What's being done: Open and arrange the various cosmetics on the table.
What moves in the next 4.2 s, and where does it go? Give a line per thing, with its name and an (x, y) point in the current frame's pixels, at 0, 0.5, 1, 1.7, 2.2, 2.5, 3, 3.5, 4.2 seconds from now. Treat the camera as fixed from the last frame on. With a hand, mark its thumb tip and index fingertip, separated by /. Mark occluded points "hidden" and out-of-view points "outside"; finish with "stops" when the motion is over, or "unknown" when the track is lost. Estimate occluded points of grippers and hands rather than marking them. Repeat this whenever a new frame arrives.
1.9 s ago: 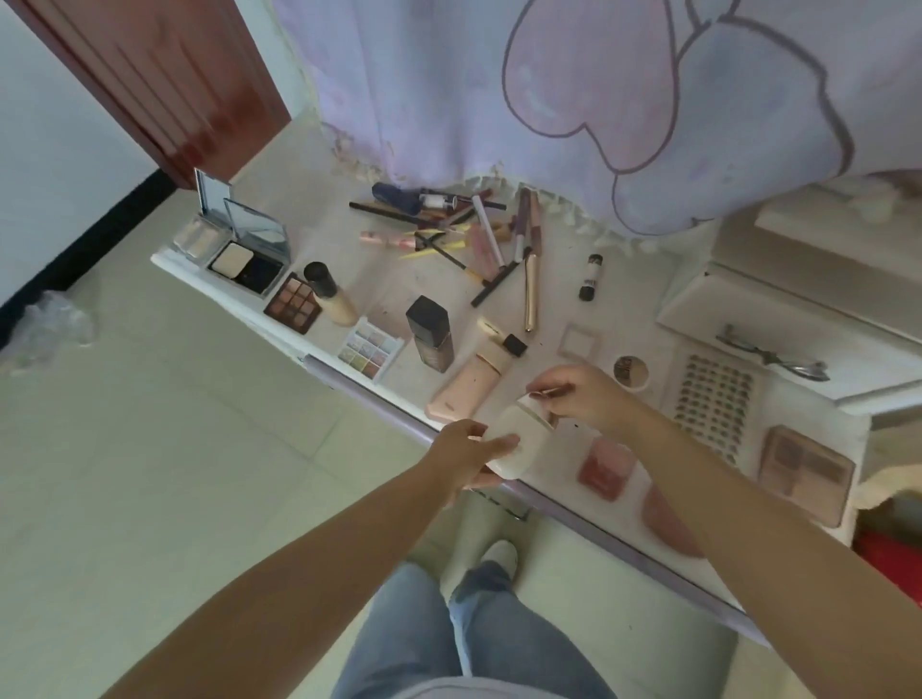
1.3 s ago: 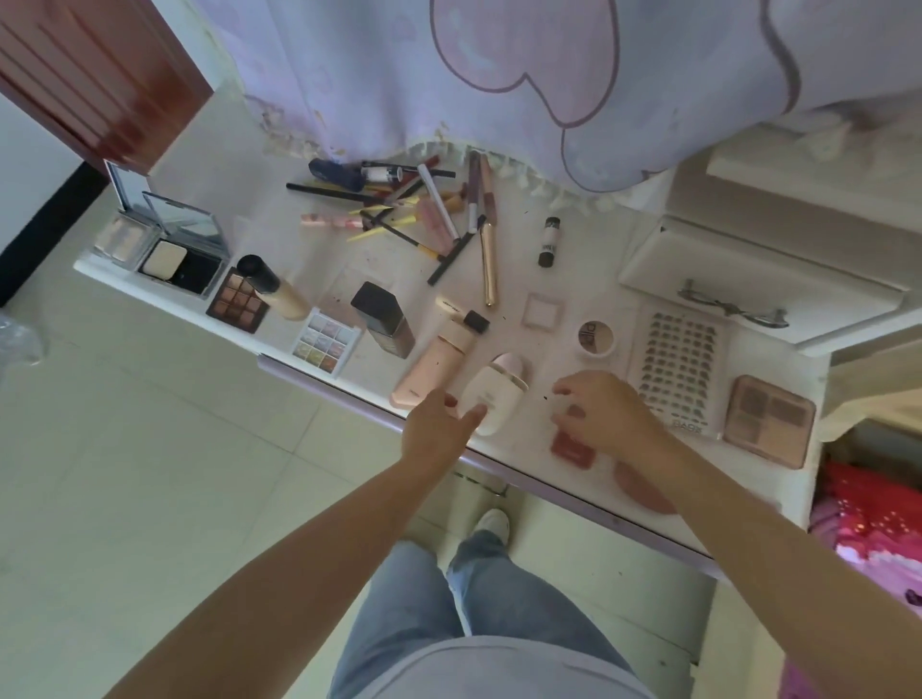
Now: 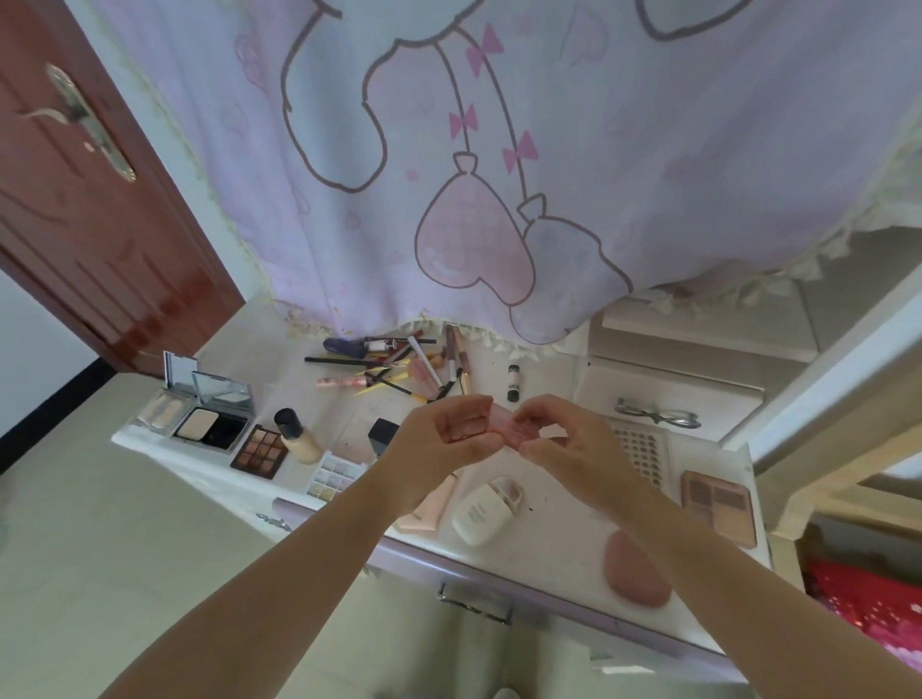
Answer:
two-tone pink blush compact: (510, 427) (507, 428) (522, 444) (520, 522) (530, 551) stops
round pink powder compact: (637, 568) (637, 568) (637, 568) (637, 568) (637, 568) (637, 568) (627, 562) (605, 529) (559, 493)
left hand: (492, 447)/(496, 408) (493, 446)/(493, 408) (508, 463)/(518, 430) (491, 543)/(505, 497) (506, 567)/(505, 559) (506, 559)/(501, 556) (506, 557)/(504, 554) (488, 526)/(496, 498) (545, 523)/(520, 457)
right hand: (516, 446)/(506, 430) (502, 446)/(499, 427) (517, 460)/(522, 455) (550, 460)/(539, 484) (546, 486)/(542, 501) (543, 480)/(543, 495) (630, 603)/(621, 532) (589, 568)/(593, 507) (548, 527)/(550, 478)

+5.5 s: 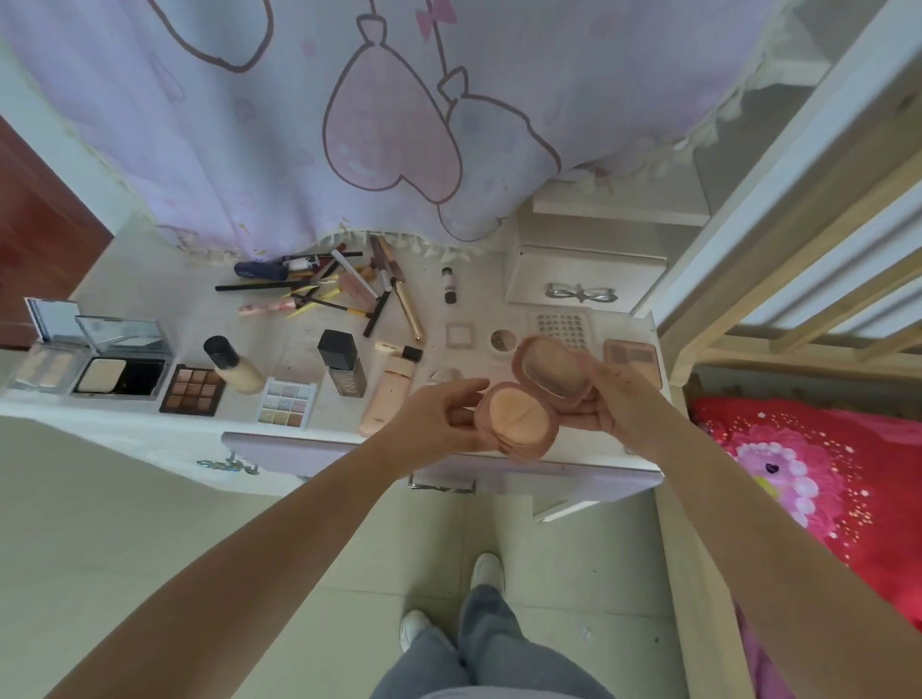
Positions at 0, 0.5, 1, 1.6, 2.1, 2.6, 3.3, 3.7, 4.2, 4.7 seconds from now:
round pink powder compact: (519, 418) (536, 453) (556, 428) (569, 421) (614, 416) stops
small clear-lidded red eyeshadow palette: (649, 425) (649, 425) (649, 425) (654, 430) (650, 410) (715, 255) (763, 223) (747, 218) (755, 245) (789, 251)
left hand: (492, 450)/(499, 384) (520, 487)/(508, 439) (530, 459)/(509, 444) (531, 448)/(507, 433) (611, 404)/(595, 402) (656, 268)/(663, 264) (693, 255)/(727, 241) (657, 242)/(676, 223) (695, 242)/(713, 218) (697, 296)/(696, 223)
right hand: (565, 353)/(544, 370) (552, 379)/(539, 401) (548, 377)/(551, 397) (623, 408)/(608, 392) (660, 434)/(638, 406) (699, 267)/(705, 250) (723, 238)/(738, 223) (734, 254)/(737, 215) (716, 244)/(723, 236) (801, 281)/(757, 248)

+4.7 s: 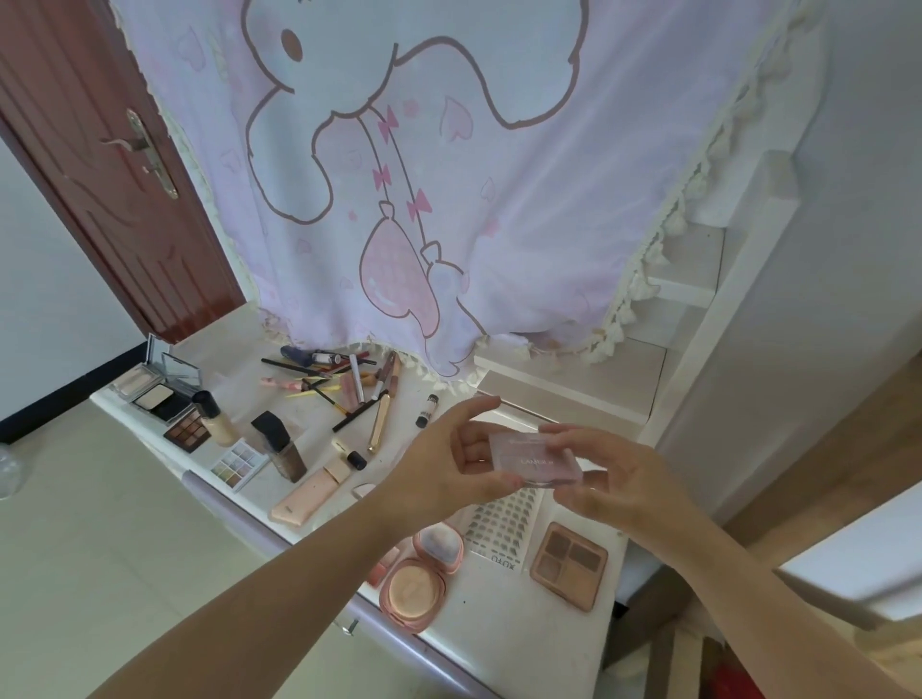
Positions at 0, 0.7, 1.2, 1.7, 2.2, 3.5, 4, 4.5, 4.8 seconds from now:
small clear-lidded red eyeshadow palette: (534, 458) (515, 469) (519, 498) (481, 652) (465, 638) stops
large brown contour palette: (569, 565) (569, 565) (569, 565) (569, 565) (569, 565) (554, 539) (553, 553) (536, 636) (536, 665)
left hand: (510, 484)/(508, 405) (503, 489)/(507, 429) (482, 520)/(494, 462) (455, 663)/(453, 632) (433, 656)/(431, 642) (516, 565)/(526, 496) (516, 581)/(523, 500) (502, 661)/(506, 613) (495, 673)/(495, 656)
right hand: (553, 499)/(533, 448) (528, 485)/(528, 465) (560, 442)/(541, 463) (522, 588)/(516, 597) (508, 575)/(500, 591) (558, 574)/(541, 522) (552, 538)/(551, 539) (587, 535)/(570, 576) (591, 554)/(573, 590)

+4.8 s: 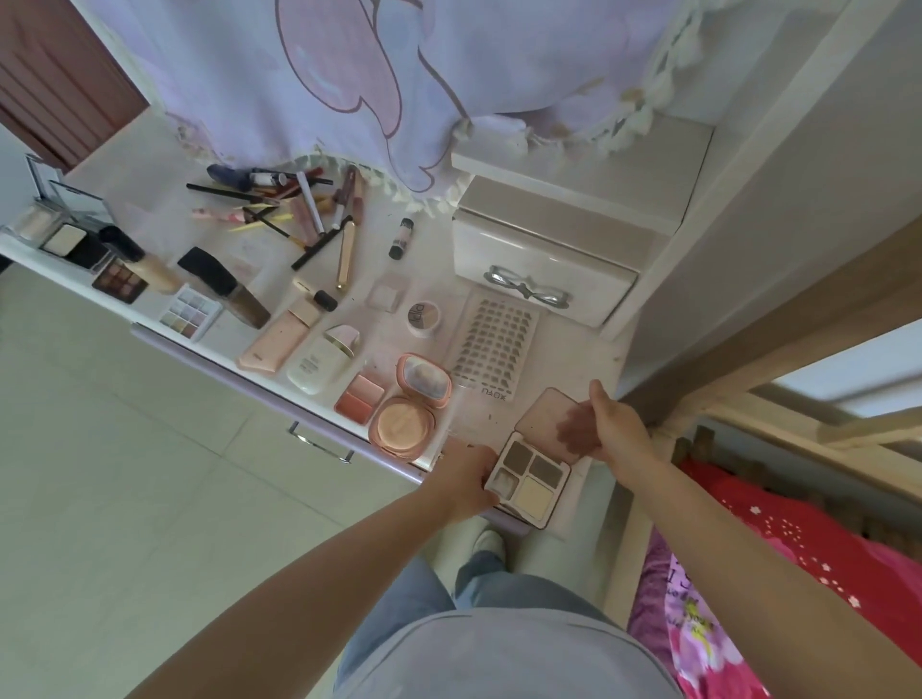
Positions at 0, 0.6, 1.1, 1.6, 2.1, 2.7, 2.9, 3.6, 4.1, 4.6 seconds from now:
clear false eyelash box: (494, 344) (494, 344) (494, 344) (486, 334) (481, 324) (507, 212) (545, 175) (492, 91) (471, 228) (499, 300)
left hand: (488, 489)/(488, 475) (480, 459)/(483, 443) (398, 393)/(403, 375) (379, 356)/(390, 343) (398, 320)/(407, 313) (453, 131)/(467, 115) (474, 101)/(492, 67) (392, 68)/outside (390, 235)/(471, 123) (435, 317)/(474, 243)
right hand: (587, 382)/(567, 416) (588, 372)/(579, 395) (449, 344)/(521, 320) (433, 335)/(527, 308) (449, 297)/(463, 310) (446, 229)/(496, 133) (474, 186)/(528, 63) (478, 67)/outside (516, 145)/(493, 123) (600, 171)/(604, 200)

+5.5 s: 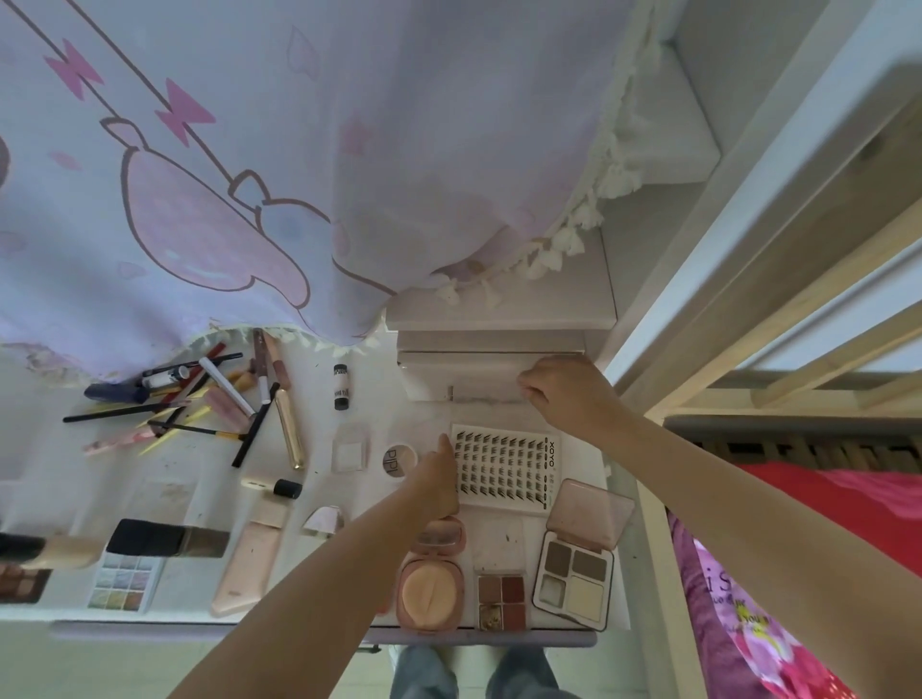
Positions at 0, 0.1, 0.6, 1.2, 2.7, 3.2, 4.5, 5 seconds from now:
small round concealer jar: (399, 461) (399, 461) (402, 462) (406, 462) (473, 442) (471, 428) (446, 391) (413, 398)
round clear jar lid with lettering: (399, 460) (399, 460) (402, 460) (407, 461) (483, 439) (480, 425) (458, 390) (467, 392)
left hand: (453, 499)/(440, 433) (452, 499)/(446, 451) (430, 466)/(433, 439) (406, 482)/(405, 432) (471, 466)/(487, 384) (474, 432)/(471, 377) (430, 360)/(431, 373) (384, 358)/(415, 386)
right hand: (526, 378)/(522, 385) (524, 382)/(517, 387) (543, 417)/(530, 395) (488, 480)/(478, 464) (482, 448)/(449, 443) (474, 390)/(430, 444) (453, 342)/(445, 414) (450, 390)/(439, 362)

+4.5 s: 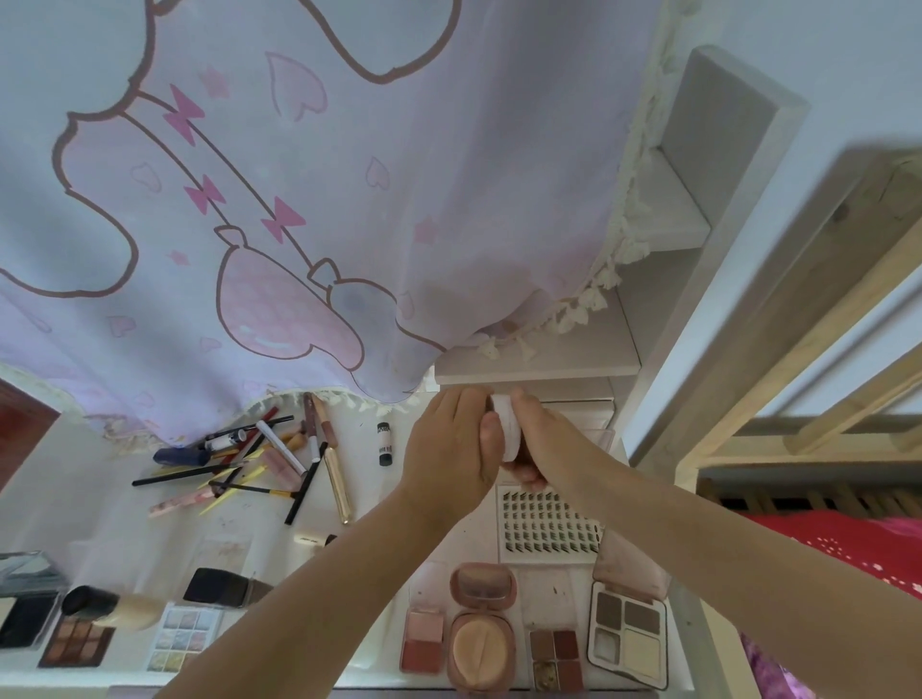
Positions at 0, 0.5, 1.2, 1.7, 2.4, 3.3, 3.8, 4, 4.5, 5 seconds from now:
small round concealer jar: (500, 428) (467, 440) (427, 517) (456, 536) hidden (455, 533) stops
round clear jar lid with lettering: (509, 428) (515, 432) (481, 505) (477, 497) hidden (415, 509) hidden hidden hidden hidden
small square highlighter compact: (396, 509) (396, 509) (396, 509) (396, 509) (393, 505) (367, 469) (406, 522) (413, 529) stops
small white tube with black ends: (385, 444) (385, 444) (385, 444) (385, 444) (385, 444) (385, 444) (385, 444) (385, 444) (385, 444) (362, 454)
left hand: (487, 401)/(484, 415) (438, 406)/(468, 429) (423, 477)/(438, 495) (445, 481)/(438, 541) (330, 508)/(336, 499) (361, 489)/(374, 445) (394, 532)/(401, 502) (397, 541)/(404, 524) (344, 507)/(353, 493) (249, 515)/(253, 490)
right hand: (502, 387)/(500, 448) (501, 429)/(490, 405) (469, 508)/(463, 466) (479, 497)/(469, 465) (398, 516)/(391, 495) (397, 432)/(385, 447) (422, 471)/(428, 486) (432, 481)/(438, 500) (397, 457)/(408, 457) (366, 454)/(372, 447)

